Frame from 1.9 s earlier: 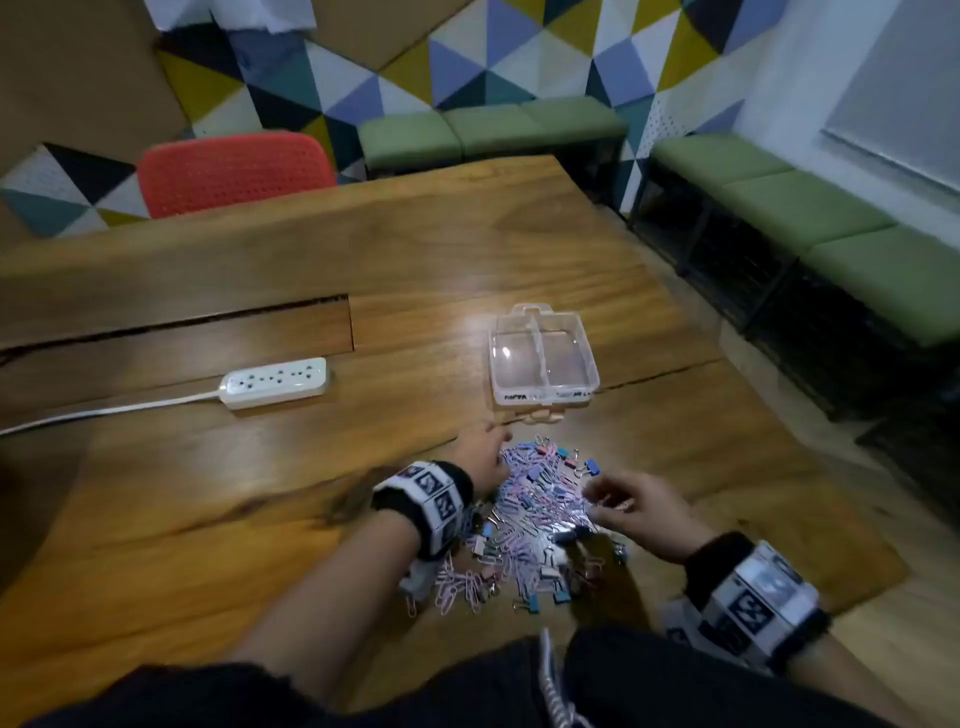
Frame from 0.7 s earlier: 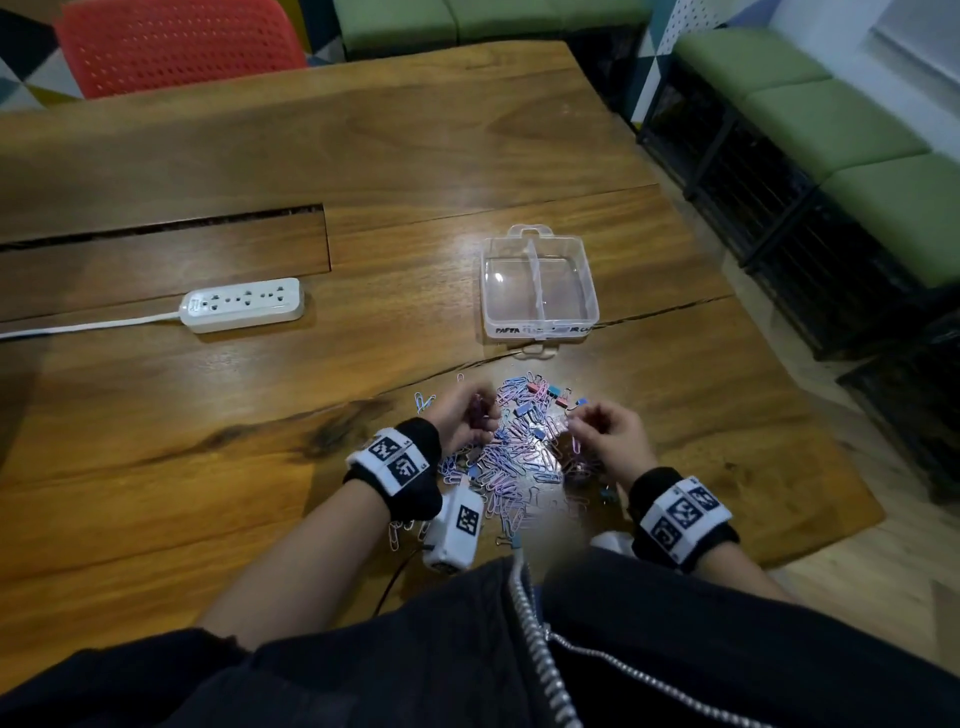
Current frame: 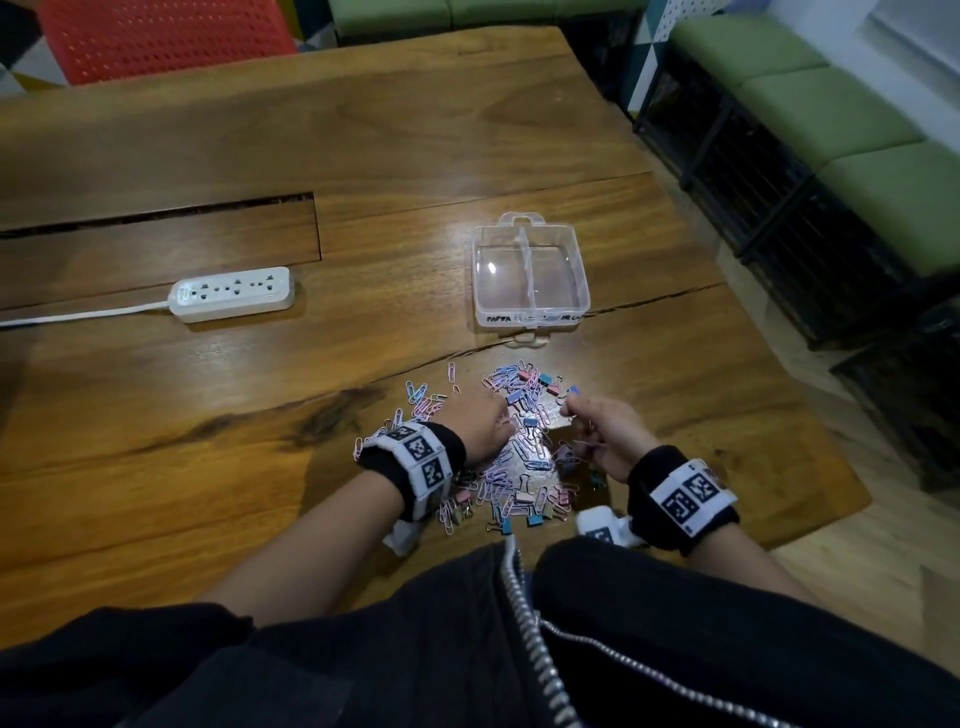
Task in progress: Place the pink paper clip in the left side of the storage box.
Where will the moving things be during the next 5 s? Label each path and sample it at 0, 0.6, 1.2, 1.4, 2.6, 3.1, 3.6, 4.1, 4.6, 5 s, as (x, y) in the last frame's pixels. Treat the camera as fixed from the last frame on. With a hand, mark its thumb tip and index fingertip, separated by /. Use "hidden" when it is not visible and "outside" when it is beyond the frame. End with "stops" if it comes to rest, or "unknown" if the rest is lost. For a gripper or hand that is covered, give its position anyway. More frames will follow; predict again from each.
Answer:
bunch of pink and blue paper clips: (471, 408) (470, 416) hidden hidden (496, 284) stops
left hand: (520, 417)/(502, 417) (488, 382)/(488, 401) (513, 473)/(503, 434) (519, 450)/(502, 438) (497, 238)/(520, 270) (484, 303)/(486, 301) (490, 433)/(476, 379) (496, 399)/(499, 386) (490, 395)/(493, 383) (521, 357)/(503, 366)
right hand: (566, 397)/(565, 413) (534, 439)/(540, 443) (573, 422)/(557, 422) (553, 408)/(555, 427) (519, 428)/(523, 430) (533, 275)/(534, 291) (523, 259)/(515, 274) (527, 412)/(529, 373) (538, 389)/(541, 384) (542, 383)/(542, 385)

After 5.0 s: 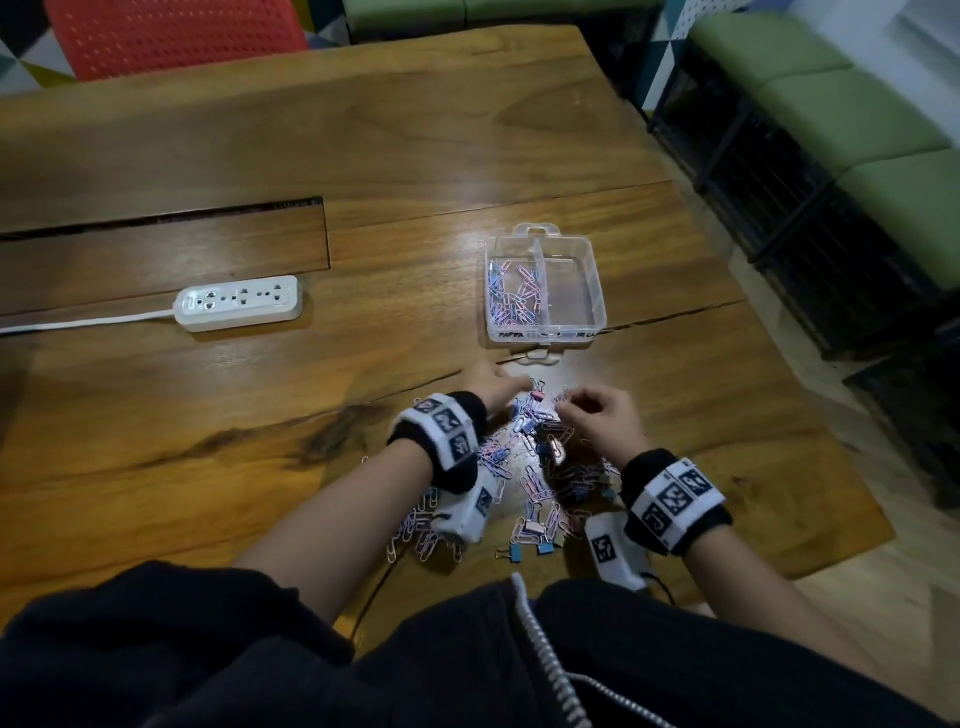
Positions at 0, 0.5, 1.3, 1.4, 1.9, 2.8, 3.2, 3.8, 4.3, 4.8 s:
small bunch of pink paper clips: hidden (597, 429) (614, 437) (617, 438) (627, 443) (657, 459) (670, 466) (674, 470) (677, 473) hidden
left hand: (534, 377)/(516, 386) (523, 404)/(509, 422) (534, 413)/(535, 377) (534, 415)/(538, 376) (557, 416)/(523, 402) (552, 404)/(558, 413) (603, 464)/(600, 446) (599, 451)/(588, 452) (585, 390)/(579, 419) (578, 461)/(574, 436)
right hand: (556, 406)/(556, 409) (601, 407)/(591, 413) (548, 437)/(554, 431) (555, 426)/(558, 432) (625, 418)/(608, 425) (601, 434)/(608, 443) (671, 431)/(660, 438) (636, 465)/(639, 462) (669, 440)/(659, 449) (612, 473)/(623, 475)

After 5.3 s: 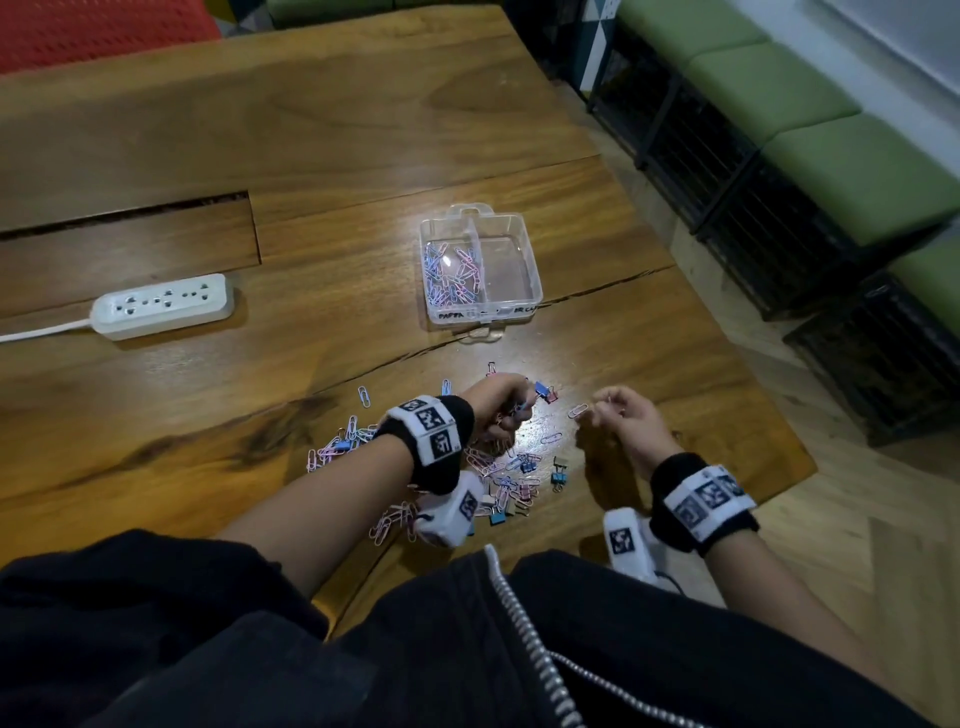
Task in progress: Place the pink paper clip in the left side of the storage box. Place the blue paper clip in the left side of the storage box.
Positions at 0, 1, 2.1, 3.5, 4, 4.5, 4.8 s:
small bunch of pastel paper clips: (513, 410) (494, 399) hidden hidden hidden hidden hidden
blue binder clip: hidden hidden hidden hidden (491, 435) (503, 412) (502, 398)
left hand: (522, 399)/(525, 407) (509, 393)/(507, 400) (506, 436)/(495, 442) (449, 428)/(477, 397) (453, 422)/(451, 422) (470, 428)/(462, 425) (468, 439)/(478, 433)
right hand: (596, 406)/(590, 404) (567, 421)/(554, 422) (528, 450)/(529, 447) (502, 363)/(487, 359) (469, 460)/(490, 426) (500, 406)/(504, 406) (508, 438)/(522, 434)

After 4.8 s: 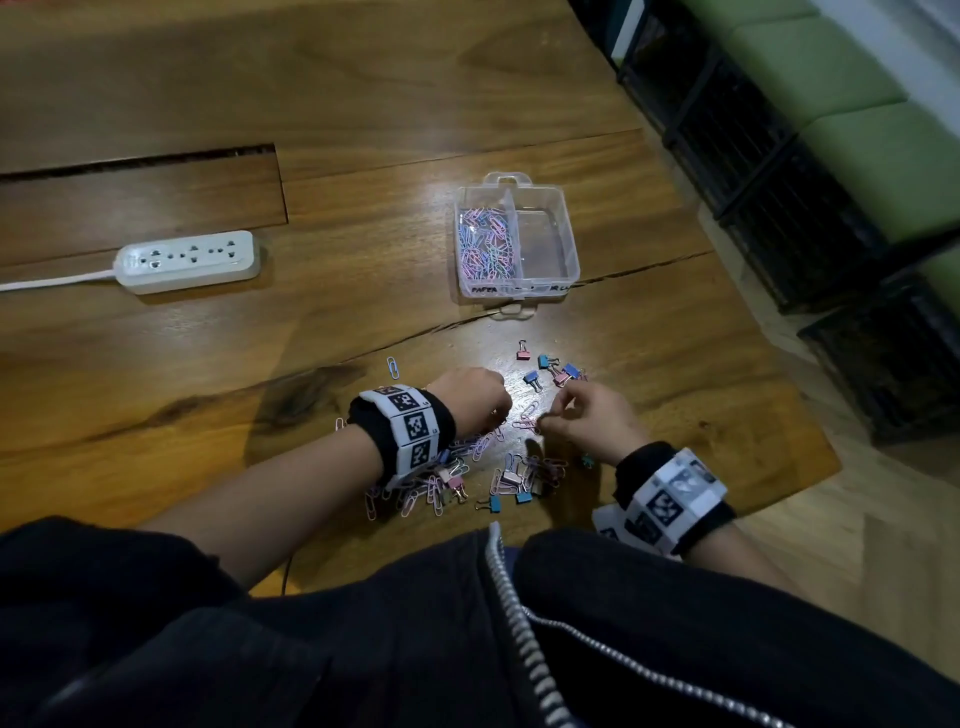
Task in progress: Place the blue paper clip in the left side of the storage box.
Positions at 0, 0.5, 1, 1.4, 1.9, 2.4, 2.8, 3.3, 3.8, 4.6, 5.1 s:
left hand: (498, 417)/(507, 411) (493, 447)/(489, 409) (501, 426)/(479, 395) (510, 392)/(487, 409) (518, 424)/(510, 434) (534, 467)/(530, 457) (545, 470)/(543, 417) (536, 454)/(518, 445) (508, 395)/(514, 387) (521, 442)/(509, 452) (505, 388)/(490, 396)
right hand: (539, 418)/(554, 415) (530, 426)/(538, 421) (540, 422)/(520, 426) (529, 472)/(546, 453) (534, 471)/(541, 441) (553, 464)/(549, 449) (564, 448)/(578, 431) (558, 435)/(568, 421) (567, 423)/(575, 419) (584, 399)/(587, 393) (519, 445)/(548, 424)

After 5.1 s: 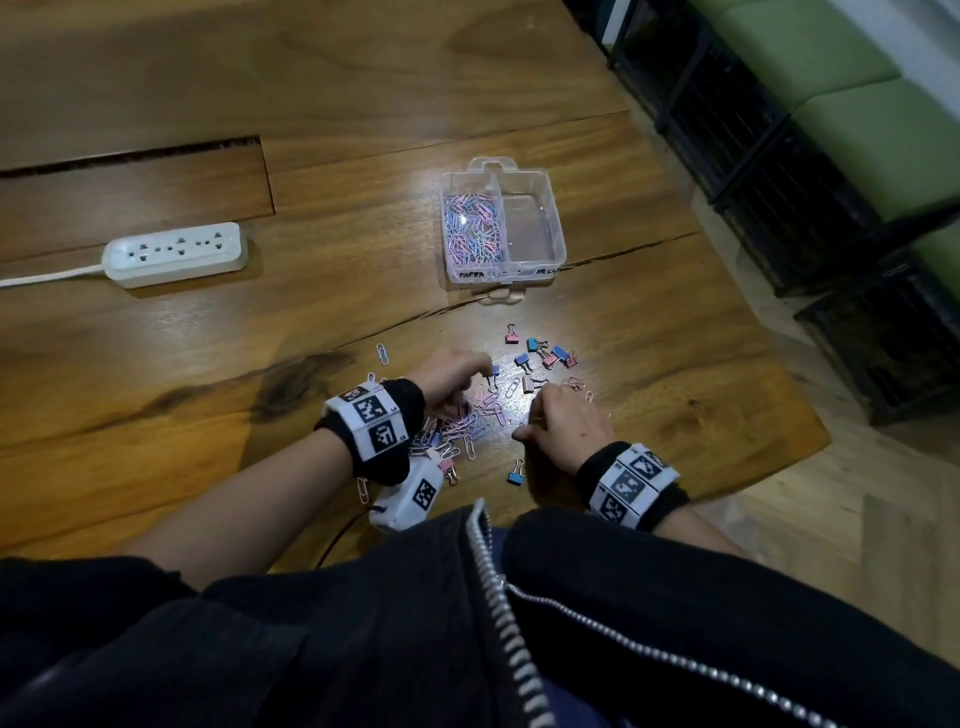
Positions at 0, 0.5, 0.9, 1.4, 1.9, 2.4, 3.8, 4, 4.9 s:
left hand: (492, 370)/(477, 378) (492, 395)/(479, 390) (452, 326)/(449, 330) (473, 145)/(468, 190) (522, 395)/(523, 383) (523, 418)/(523, 403) (420, 399)/(416, 394) (426, 430)/(445, 381) (404, 343)/(407, 361)
right hand: (509, 427)/(537, 406) (524, 363)/(533, 376) (498, 198)/(492, 202) (529, 223)/(514, 227) (574, 405)/(581, 389) (611, 391)/(613, 381) (460, 453)/(458, 402) (459, 427)/(456, 399) (496, 397)/(510, 386)

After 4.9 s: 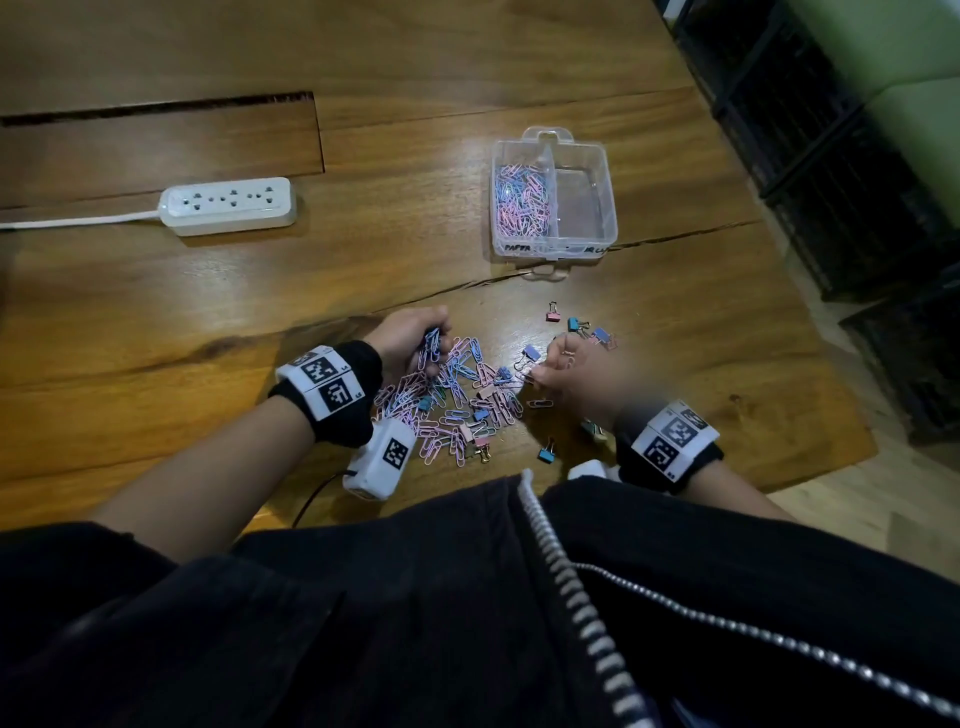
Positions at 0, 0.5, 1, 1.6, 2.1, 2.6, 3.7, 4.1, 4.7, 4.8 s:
handful of pink and blue paper clips: (429, 347) hidden hidden (490, 222) hidden hidden hidden hidden hidden hidden
left hand: (446, 311)/(449, 329) (471, 391)/(452, 332) (480, 382)/(455, 374) (492, 201)/(509, 210) (515, 151)/(513, 175) (435, 337)/(427, 310) (481, 383)/(486, 374) (472, 346)/(482, 339) (494, 349)/(481, 360) (498, 375)/(482, 369)
right hand: (535, 373)/(551, 363) (535, 352)/(540, 374) (494, 405)/(516, 384) (547, 337)/(558, 351) (536, 190)/(547, 200) (574, 256)/(554, 250) (527, 402)/(515, 392) (553, 378)/(546, 365) (504, 393)/(503, 390) (506, 392)/(509, 393)

